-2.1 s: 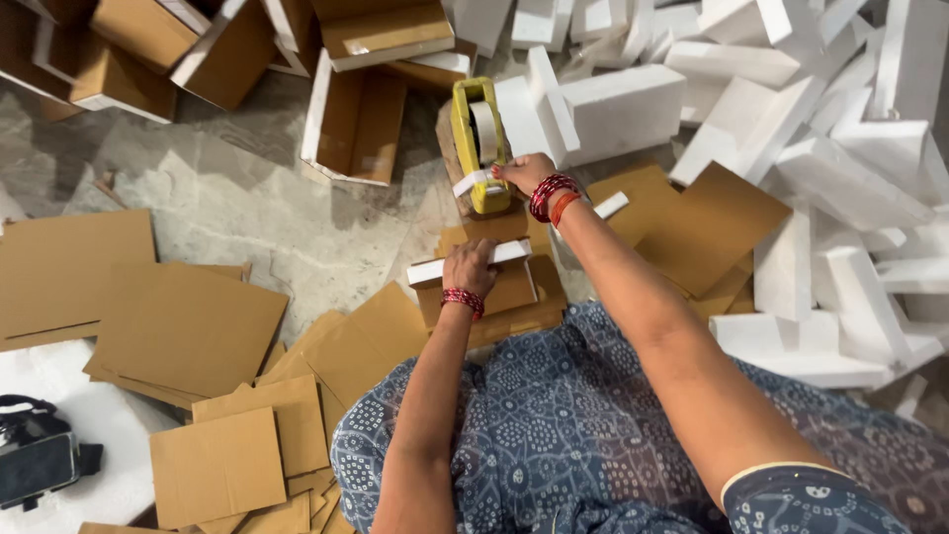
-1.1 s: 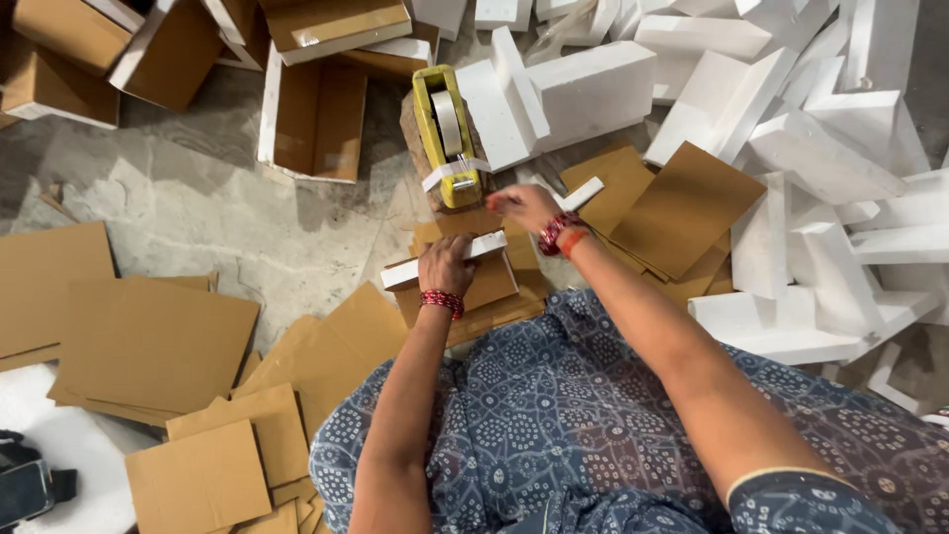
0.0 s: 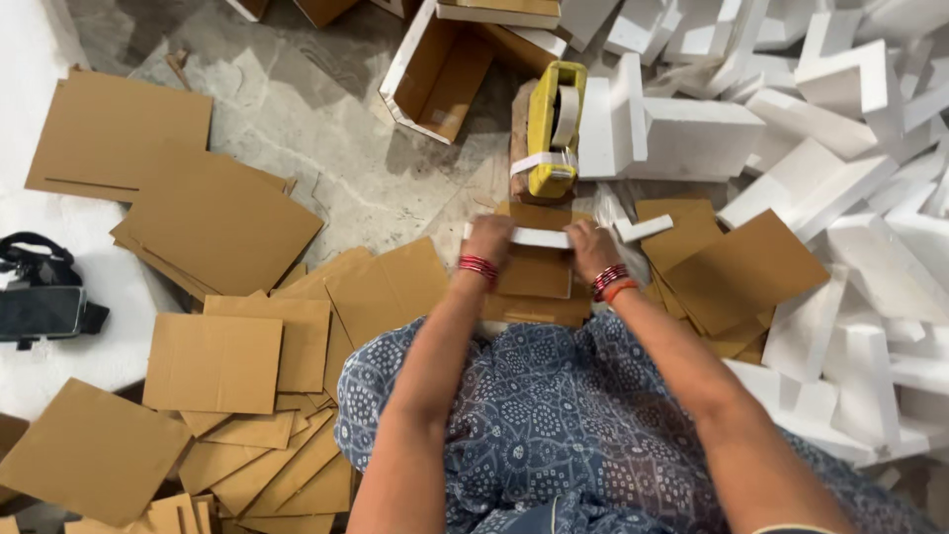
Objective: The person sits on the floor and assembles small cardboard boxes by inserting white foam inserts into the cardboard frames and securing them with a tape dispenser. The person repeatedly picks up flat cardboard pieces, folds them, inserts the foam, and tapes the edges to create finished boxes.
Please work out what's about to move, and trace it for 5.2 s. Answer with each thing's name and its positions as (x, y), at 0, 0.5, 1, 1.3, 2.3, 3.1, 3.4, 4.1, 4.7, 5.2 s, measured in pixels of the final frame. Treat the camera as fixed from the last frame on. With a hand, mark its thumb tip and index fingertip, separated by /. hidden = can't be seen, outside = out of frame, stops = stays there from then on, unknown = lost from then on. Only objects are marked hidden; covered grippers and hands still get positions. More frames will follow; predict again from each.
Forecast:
cardboard-covered foam corner piece: (526, 258) (572, 262) (590, 268) (588, 269) (582, 272) (543, 264) (512, 261) (519, 257) (521, 263) (513, 266)
left hand: (509, 239)/(515, 225) (541, 249)/(540, 222) (551, 247)/(551, 225) (547, 256)/(551, 228) (552, 269)/(543, 239) (541, 235)/(544, 218) (536, 254)/(554, 234) (533, 244)/(542, 226) (534, 256)/(546, 234) (538, 260)/(544, 236)
right hand: (571, 242)/(566, 226) (549, 152)/(558, 163) (555, 267)/(551, 268) (549, 262)/(545, 263) (553, 236)/(557, 234) (584, 279)/(592, 266) (543, 158)/(551, 165) (553, 253)/(562, 250) (534, 225)/(543, 228) (531, 240)/(540, 242)

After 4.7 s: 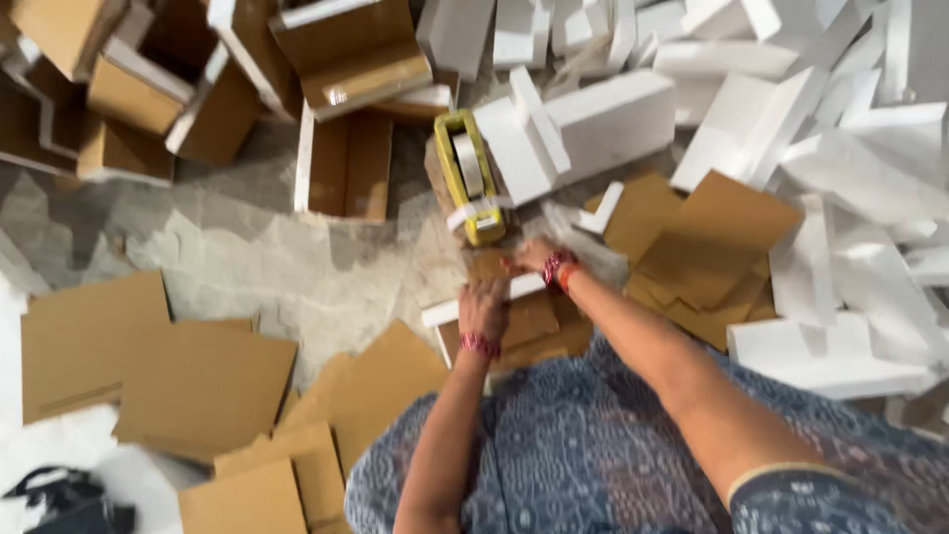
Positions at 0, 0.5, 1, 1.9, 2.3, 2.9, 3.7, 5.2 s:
cardboard-covered foam corner piece: (495, 314) (494, 313) (495, 314) (507, 307) (543, 300) (561, 294) (562, 296) hidden
left hand: (505, 302)/(508, 279) (512, 304)/(508, 280) (509, 300)/(517, 277) (488, 291)/(489, 281) (498, 292)/(493, 270) (516, 289)/(510, 268) (520, 298)/(507, 282) (503, 296)/(484, 264)
right hand: (500, 264)/(511, 261) (503, 278)/(515, 274) (516, 270)/(520, 268) (533, 295)/(532, 270) (499, 202)/(508, 193) (529, 311)/(531, 316) (502, 243)/(500, 242) (670, 65)/(649, 41)

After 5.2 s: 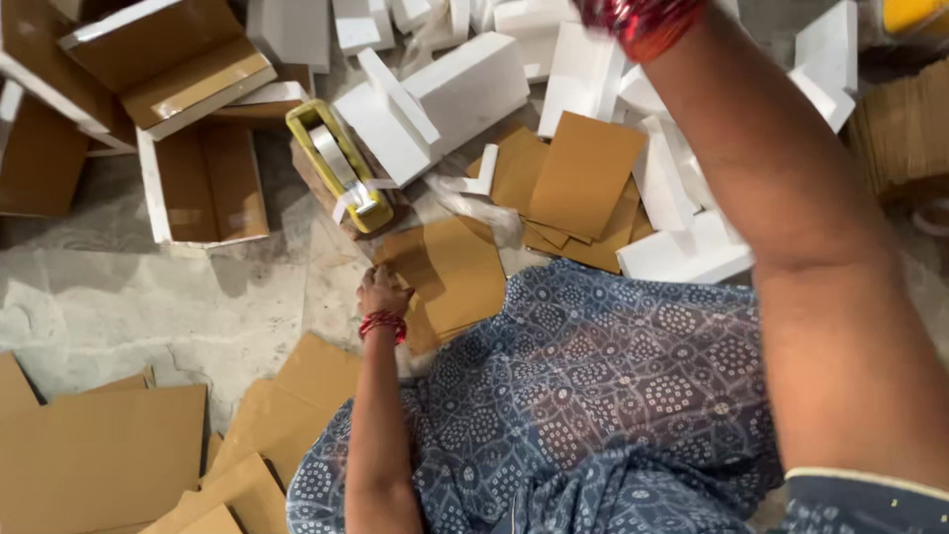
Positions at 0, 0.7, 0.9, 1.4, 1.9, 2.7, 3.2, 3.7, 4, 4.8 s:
white L-shaped foam insert: hidden (562, 89) (480, 241) (479, 282) (427, 305) (434, 304) (433, 290) (435, 282) (435, 281) (417, 268)
brown cardboard sheet: (586, 175) (586, 175) (586, 175) (586, 175) (586, 175) (586, 175) (586, 175) (577, 245) (582, 244) (439, 304)
brown cardboard sheet: (442, 276) (442, 276) (442, 276) (391, 311) (366, 274) (399, 249) (420, 241) (417, 233) (420, 239) (388, 257)
left hand: (413, 294)/(386, 269) (446, 318)/(426, 250) (435, 316)/(402, 264) (404, 312)/(387, 297) (374, 278)/(373, 267) (428, 310)/(397, 281) (407, 308)/(397, 276) (406, 299)/(398, 269) stops
right hand: (480, 39)/(456, 21) (605, 140)/(603, 110) (509, 272)/(481, 265) (509, 256)/(478, 234) (456, 259)/(445, 260) (447, 256)/(417, 239) (547, 150)/(536, 135) (599, 192)/(584, 199) (620, 199)/(605, 209) (480, 279)/(479, 257)

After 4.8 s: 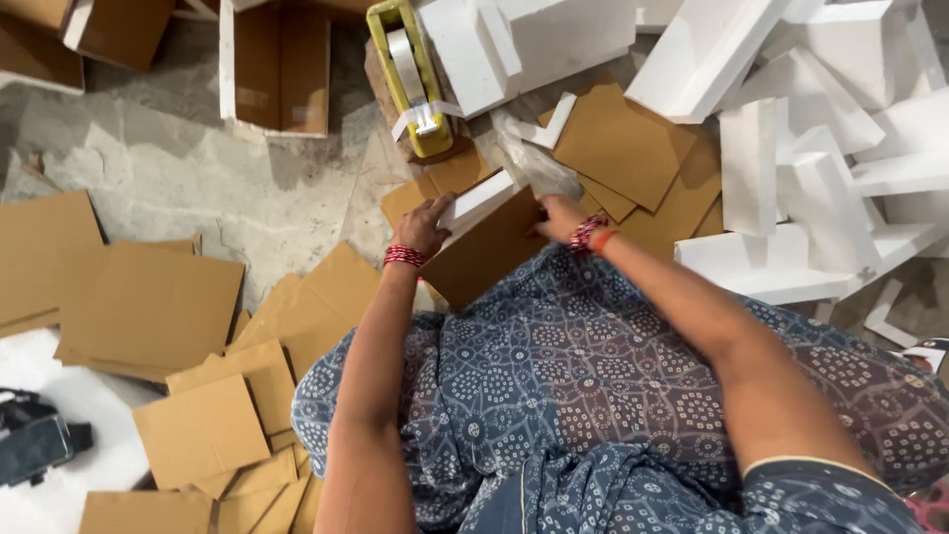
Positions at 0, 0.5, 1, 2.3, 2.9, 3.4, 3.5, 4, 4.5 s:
white L-shaped foam insert: (472, 208) (469, 213) (466, 217) (451, 213) (444, 198) (447, 198) (451, 196) (448, 202) (453, 219)
brown cardboard sheet: (482, 249) (470, 239) (481, 242) (462, 242) (458, 224) (458, 225) (462, 224) (463, 228) (465, 242)
left hand: (448, 234)/(451, 198) (453, 214)/(457, 199) (446, 233)/(448, 207) (414, 227)/(415, 205) (449, 211)/(448, 187) (446, 212)/(448, 186) (447, 214)/(450, 187) (443, 222)/(450, 194) (455, 219)/(460, 191)
right hand: (529, 234)/(534, 212) (513, 228)/(522, 203) (520, 212)/(518, 191) (490, 206)/(480, 184) (449, 112)/(463, 114) (499, 209)/(500, 214) (491, 208)/(494, 211) (509, 159)/(512, 162) (472, 191)/(473, 191)

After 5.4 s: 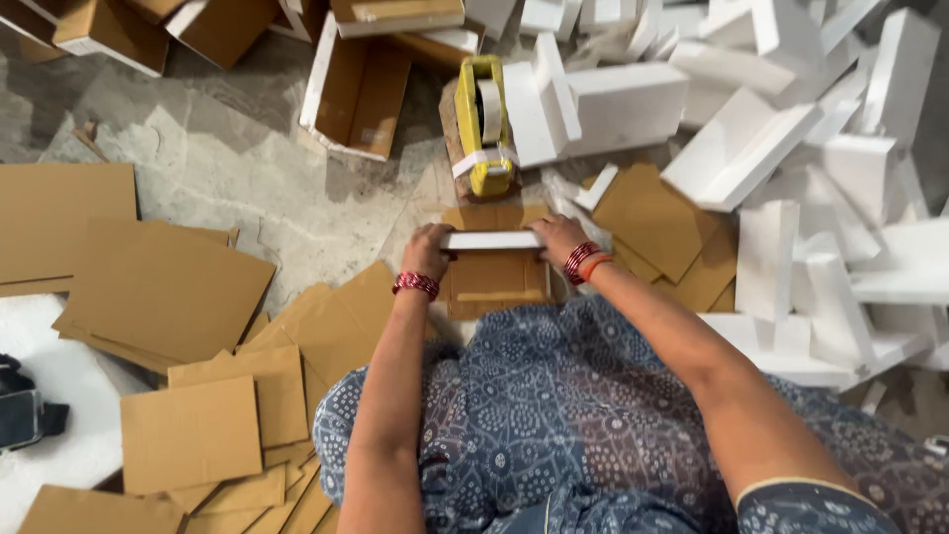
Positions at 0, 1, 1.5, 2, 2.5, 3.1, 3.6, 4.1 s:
white L-shaped foam insert: (492, 240) (557, 236) (545, 240) (562, 244) (561, 248) (492, 238) (474, 238) (486, 236)
brown cardboard sheet: (494, 274) (563, 264) (542, 272) (545, 279) (550, 279) (518, 272) (489, 267) (497, 270)
left hand: (454, 254)/(450, 230) (511, 251)/(513, 225) (515, 256)/(506, 235) (516, 260)/(502, 239) (503, 254)/(507, 241) (507, 235)/(492, 227) (479, 247)/(485, 221) (495, 248)/(495, 225)
right hand: (540, 255)/(528, 227) (521, 266)/(520, 269) (524, 222)/(528, 225) (504, 232)/(518, 229) (515, 233)/(522, 216) (539, 243)/(549, 245) (493, 159)/(506, 168) (520, 255)/(521, 258)

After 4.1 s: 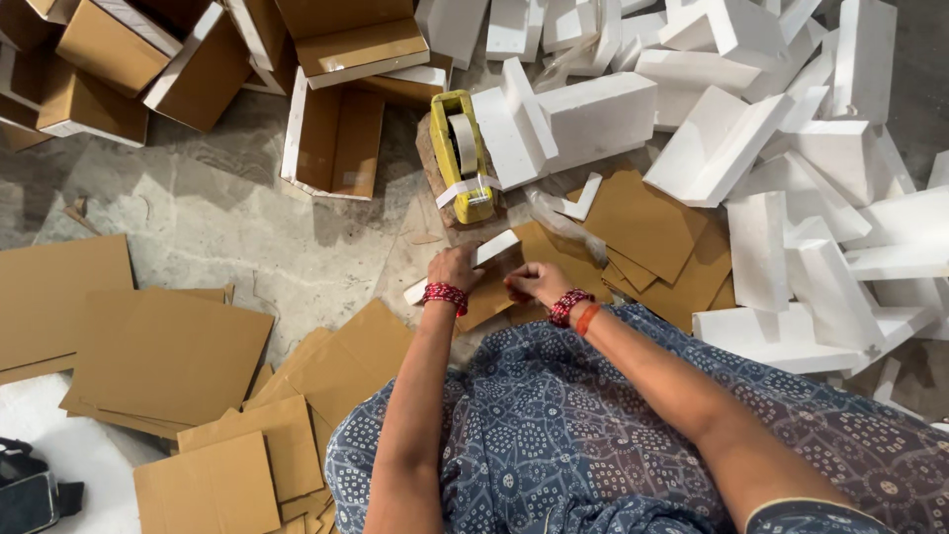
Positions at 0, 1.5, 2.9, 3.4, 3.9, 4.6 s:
white L-shaped foam insert: (472, 260) (480, 283) (540, 247) (538, 247) (542, 262) (541, 253)
brown cardboard sheet: (486, 292) (494, 308) (554, 276) (558, 271) (533, 299) (539, 294)
left hand: (482, 271)/(479, 247) (496, 291)/(491, 272) (498, 269)/(495, 244) (498, 268)/(492, 244) (494, 277)/(485, 269) (509, 285)/(492, 265)
right hand: (508, 275)/(510, 277) (512, 255)/(517, 248) (506, 283)/(508, 288) (506, 285)/(504, 284) (486, 238)/(489, 244) (508, 258)/(510, 238)

